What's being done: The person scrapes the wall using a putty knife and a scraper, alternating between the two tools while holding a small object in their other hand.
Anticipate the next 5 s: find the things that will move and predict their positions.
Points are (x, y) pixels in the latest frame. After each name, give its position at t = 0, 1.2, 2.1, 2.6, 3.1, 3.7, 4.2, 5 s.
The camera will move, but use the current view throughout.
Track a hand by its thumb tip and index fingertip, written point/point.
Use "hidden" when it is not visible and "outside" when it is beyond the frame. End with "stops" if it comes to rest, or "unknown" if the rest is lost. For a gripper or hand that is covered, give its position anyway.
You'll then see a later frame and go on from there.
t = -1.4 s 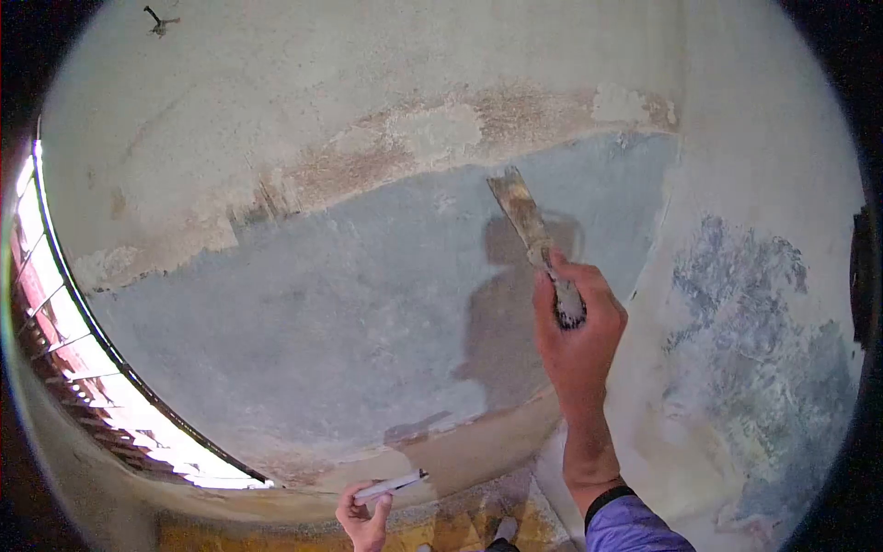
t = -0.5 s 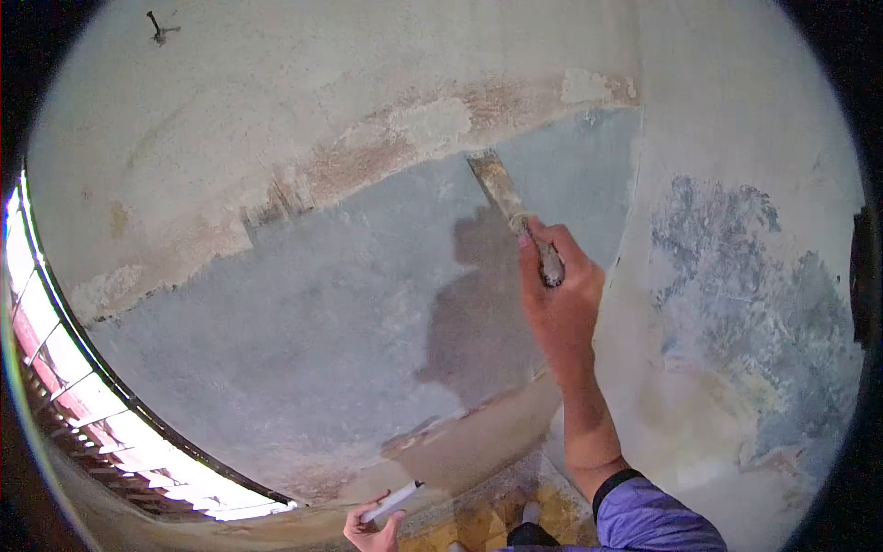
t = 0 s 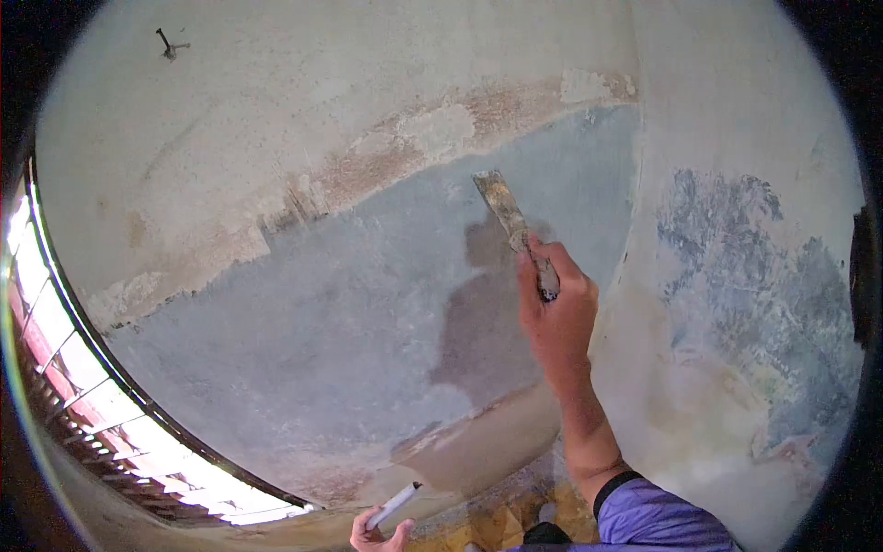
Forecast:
metal putty knife with patterned handle: (520, 239) (535, 218) (541, 210) (547, 224) (547, 206) (543, 200) (542, 212) (539, 195)
flat scraper with white grip: (392, 505) (403, 489) (414, 476) (430, 466) (429, 466) (420, 468) stops
left hand: (406, 522)/(376, 508) (411, 503)/(385, 491) (423, 490)/(397, 478) (439, 480)/(411, 467) (435, 479)/(409, 465) (427, 483)/(401, 471) stops
right hand: (525, 253)/(531, 235) (541, 239)/(548, 226) (548, 235)/(556, 215) (551, 247)/(557, 229) (541, 234)/(552, 212) (538, 231)/(547, 203) (538, 242)/(545, 216) (533, 229)/(542, 200)

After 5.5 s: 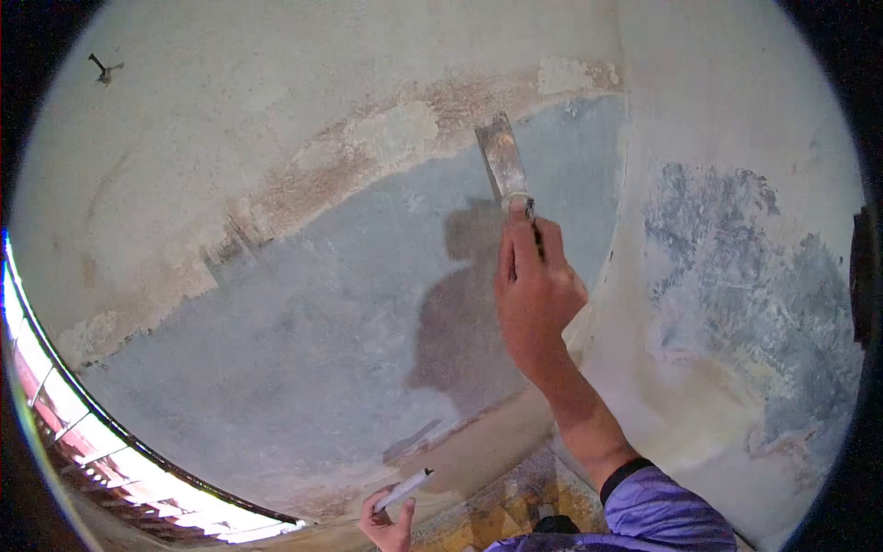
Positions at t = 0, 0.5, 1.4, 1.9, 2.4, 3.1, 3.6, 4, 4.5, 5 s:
metal putty knife with patterned handle: (515, 200) (516, 201) (514, 207) (512, 207) (528, 214) (519, 206) (513, 215) (515, 213) (511, 217) (508, 208)
flat scraper with white grip: (402, 490) (401, 492) (408, 489) (413, 484) (412, 488) (357, 406) (347, 391) stops
left hand: (410, 503)/(382, 494) (407, 506)/(380, 496) (415, 502)/(389, 491) (419, 497)/(396, 482) (416, 500)/(390, 489) (359, 433)/(341, 422) (342, 411)/(336, 405) (340, 411)/(334, 404) (345, 410)/(332, 406) (342, 410)/(338, 404)
right hand: (511, 246)/(517, 201) (513, 244)/(517, 207) (513, 251)/(517, 214) (510, 246)/(513, 215) (523, 235)/(532, 212) (498, 171)/(503, 185) (490, 162)/(501, 162) (490, 158)/(503, 161) (486, 157)/(499, 160) (485, 149)/(495, 160)

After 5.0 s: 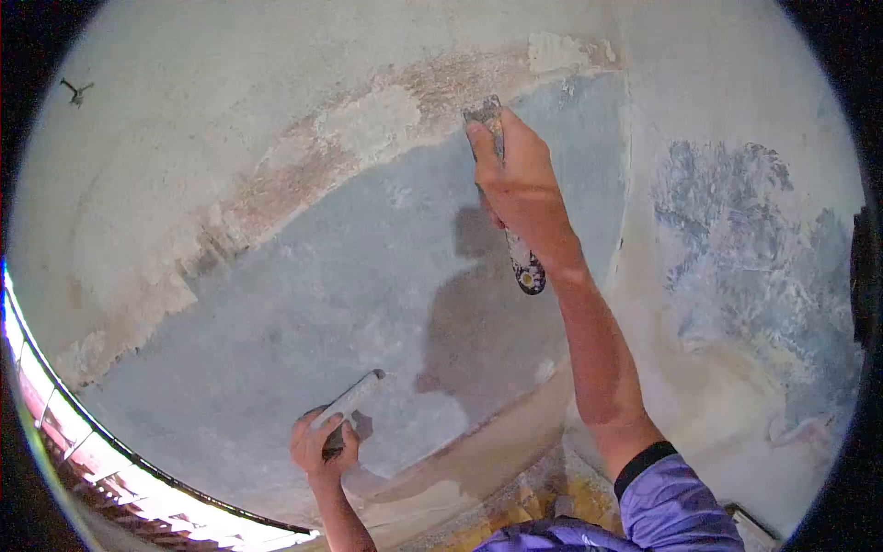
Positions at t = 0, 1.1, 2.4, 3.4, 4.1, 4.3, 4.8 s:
flat scraper with white grip: (345, 403) (164, 355) stops
left hand: (341, 423)/(336, 417) (205, 383)/(156, 377) stops
right hand: (474, 132)/(487, 144) (473, 119)/(493, 132) (467, 110)/(479, 131) (471, 119)/(487, 131) (462, 111)/(485, 121) (462, 118)/(483, 129) (465, 138)/(481, 137)

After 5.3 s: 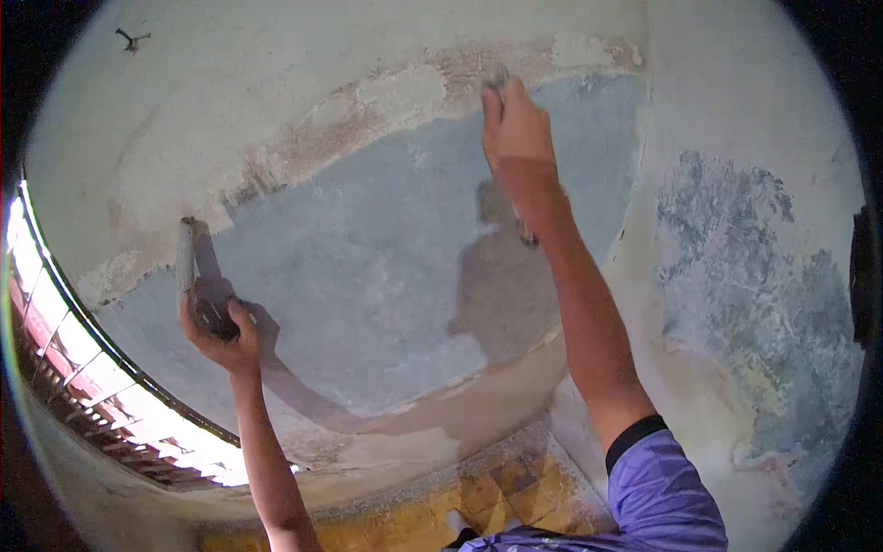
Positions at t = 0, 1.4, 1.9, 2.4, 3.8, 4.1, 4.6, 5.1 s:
metal putty knife with patterned handle: (512, 160) (511, 151) (516, 167) (531, 197) (578, 285) (574, 475) (589, 464) (535, 434)
flat scraper with white grip: (192, 272) (191, 272) (191, 271) (191, 271) (192, 274) (199, 368) (409, 495) (397, 458)
left hand: (227, 301)/(181, 294) (227, 303)/(184, 296) (227, 298)/(184, 291) (227, 300)/(186, 295) (223, 306)/(185, 295) (256, 384)/(205, 394) (441, 514)/(406, 506) (430, 486)/(392, 473)
right hand: (483, 90)/(499, 92) (485, 81)/(503, 98) (496, 79)/(505, 109) (498, 124)/(506, 150) (549, 233)/(552, 261) (569, 459)/(565, 465) (588, 453)/(576, 449) (547, 438)/(536, 427)

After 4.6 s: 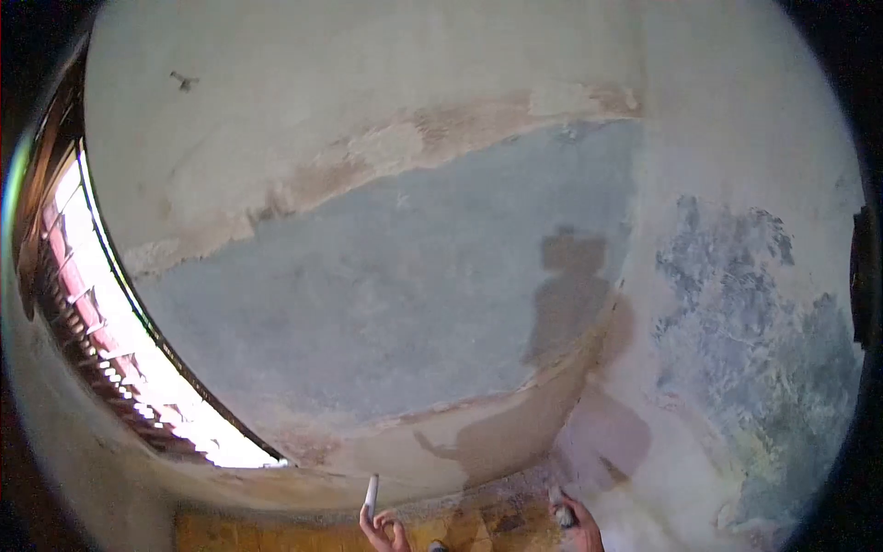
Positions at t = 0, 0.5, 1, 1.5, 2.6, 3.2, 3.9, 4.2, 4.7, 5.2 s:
metal putty knife with patterned handle: (561, 509) (505, 468) (530, 344) (496, 210) (493, 214) (486, 201) (491, 225) (487, 223) (480, 221) (476, 210)
flat scraper with white grip: (371, 498) (366, 460) (339, 458) (360, 452) (359, 446) (357, 444) (355, 443) (353, 448) (350, 454) (347, 456)
left hand: (397, 523)/(366, 507) (391, 493)/(358, 472) (369, 488)/(333, 469) (389, 479)/(353, 461) (385, 470)/(353, 452) (382, 471)/(349, 451) (373, 470)/(345, 450) (370, 473)/(343, 454) (369, 482)/(341, 463) (363, 483)/(337, 463)
right hand: (562, 497)/(552, 492) (514, 473)/(509, 461) (525, 365)/(537, 339) (500, 241)/(504, 216) (494, 244)/(501, 223) (487, 228)/(493, 206) (487, 250)/(491, 235) (482, 243)/(487, 226) (479, 244)/(482, 226) (473, 237)/(477, 224)

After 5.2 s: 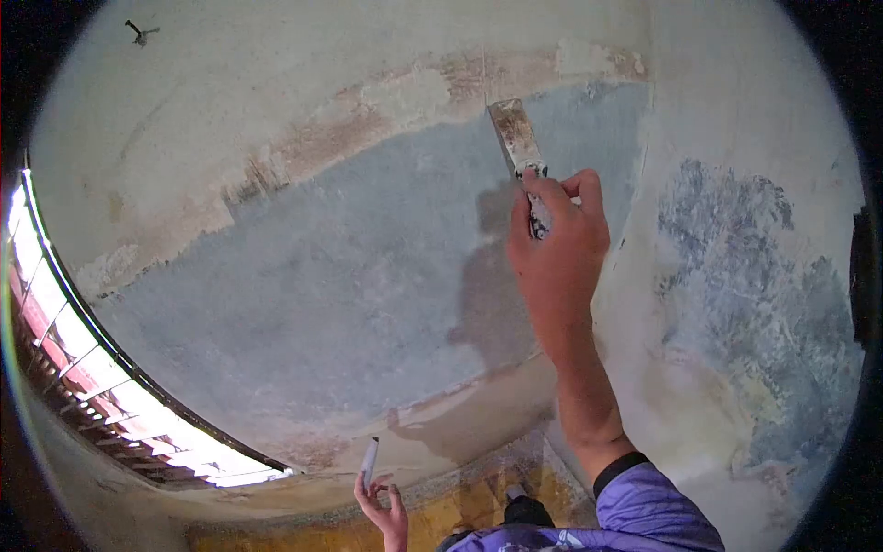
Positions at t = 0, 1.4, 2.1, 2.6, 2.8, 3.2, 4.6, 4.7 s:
metal putty knife with patterned handle: (528, 171) (530, 190) (533, 177) (539, 200) (540, 175) (537, 210) (558, 246) (554, 255)
flat scraper with white grip: (368, 462) (380, 460) (395, 452) (392, 453) (399, 455) (413, 461) outside outside
left hand: (392, 487)/(360, 472) (372, 491)/(373, 468) (399, 478)/(388, 458) (397, 481)/(386, 462) (399, 483)/(389, 463) (414, 492)/(404, 470) outside outside
right hand: (525, 202)/(531, 186) (535, 215)/(545, 206) (537, 203)/(547, 190) (541, 222)/(550, 207) (540, 205)/(550, 187) (545, 251)/(549, 226) (540, 338)/(557, 290) (548, 370)/(558, 308)

